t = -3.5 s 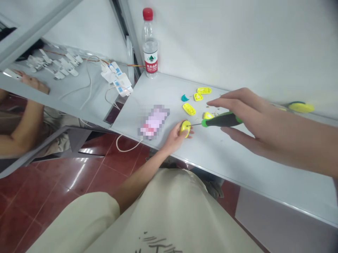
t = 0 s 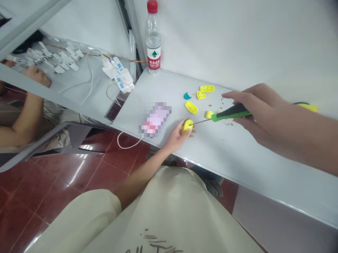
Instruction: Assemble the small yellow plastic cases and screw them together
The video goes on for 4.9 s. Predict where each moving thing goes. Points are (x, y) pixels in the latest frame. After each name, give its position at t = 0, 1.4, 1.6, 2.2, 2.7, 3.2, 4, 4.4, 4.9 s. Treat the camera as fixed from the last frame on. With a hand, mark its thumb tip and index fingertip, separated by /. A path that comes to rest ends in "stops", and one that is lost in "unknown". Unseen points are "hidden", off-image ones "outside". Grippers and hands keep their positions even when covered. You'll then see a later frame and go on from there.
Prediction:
green and black screwdriver: (223, 115) (218, 120) (217, 120) (218, 128) (221, 144) (214, 149) (217, 151) (220, 149) (227, 143)
left hand: (193, 128)/(189, 120) (192, 127)/(188, 120) (192, 127)/(188, 120) (191, 128)/(188, 119) (194, 132)/(194, 120) (190, 129)/(194, 120) (193, 131)/(193, 123) (186, 125)/(193, 119) (180, 121)/(186, 118)
right hand: (231, 120)/(225, 98) (224, 123)/(223, 102) (223, 123)/(222, 101) (222, 124)/(227, 123) (226, 145)/(230, 155) (216, 152)/(211, 154) (219, 152)/(212, 150) (224, 153)/(219, 147) (232, 149)/(229, 142)

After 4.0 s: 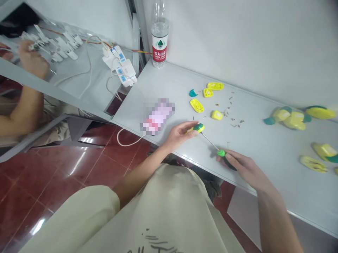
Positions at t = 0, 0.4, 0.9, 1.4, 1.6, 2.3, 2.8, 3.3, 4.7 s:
small yellow plastic case with teal tip: (198, 129) (191, 130) (185, 127) (187, 129) (185, 130) (186, 131) (187, 134) (188, 134) (190, 136)
green and black screwdriver: (221, 153) (226, 152) (234, 147) (229, 147) (229, 146) (237, 142) (213, 124) (209, 124) (205, 125)
left hand: (198, 132)/(198, 122) (191, 125)/(198, 119) (184, 120)/(191, 117) (194, 125)/(193, 121) (196, 127)/(192, 126) (196, 126)/(193, 128) (198, 130)/(196, 133) (197, 130)/(196, 133) (195, 126)/(198, 125)
right hand: (224, 155)/(216, 152) (230, 157)/(225, 150) (240, 154)/(236, 146) (235, 150)/(229, 144) (235, 150)/(230, 145) (228, 147)/(226, 141) (199, 131)/(205, 125) (198, 131)/(202, 125) (195, 131)/(198, 125)

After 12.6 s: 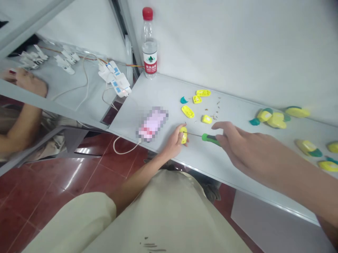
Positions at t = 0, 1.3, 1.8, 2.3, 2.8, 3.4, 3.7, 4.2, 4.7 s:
green and black screwdriver: (206, 138) (215, 154) (213, 160) (214, 161) hidden hidden hidden (245, 134) (245, 134)
left hand: (184, 131)/(187, 125) (190, 140)/(191, 129) (189, 143)/(189, 133) (191, 142)/(190, 132) (187, 132)/(184, 123) (180, 127)/(181, 121) stops
right hand: (219, 146)/(214, 136) (213, 158)/(215, 159) (213, 159)/(209, 166) (215, 159)/(209, 166) unknown

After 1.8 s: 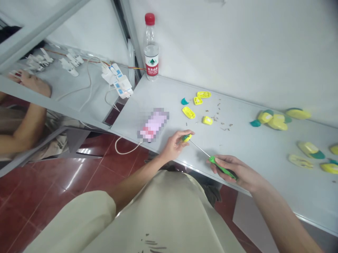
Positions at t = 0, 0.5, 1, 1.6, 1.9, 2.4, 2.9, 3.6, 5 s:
small yellow plastic case with teal tip: (186, 138) (188, 136) (184, 132) (181, 130) stops
green and black screwdriver: (213, 160) (215, 161) hidden hidden hidden (245, 135) (245, 135) (245, 135) (234, 152)
left hand: (190, 143)/(190, 133) (192, 143)/(191, 132) (187, 132)/(185, 124) (181, 128)/(182, 122) stops

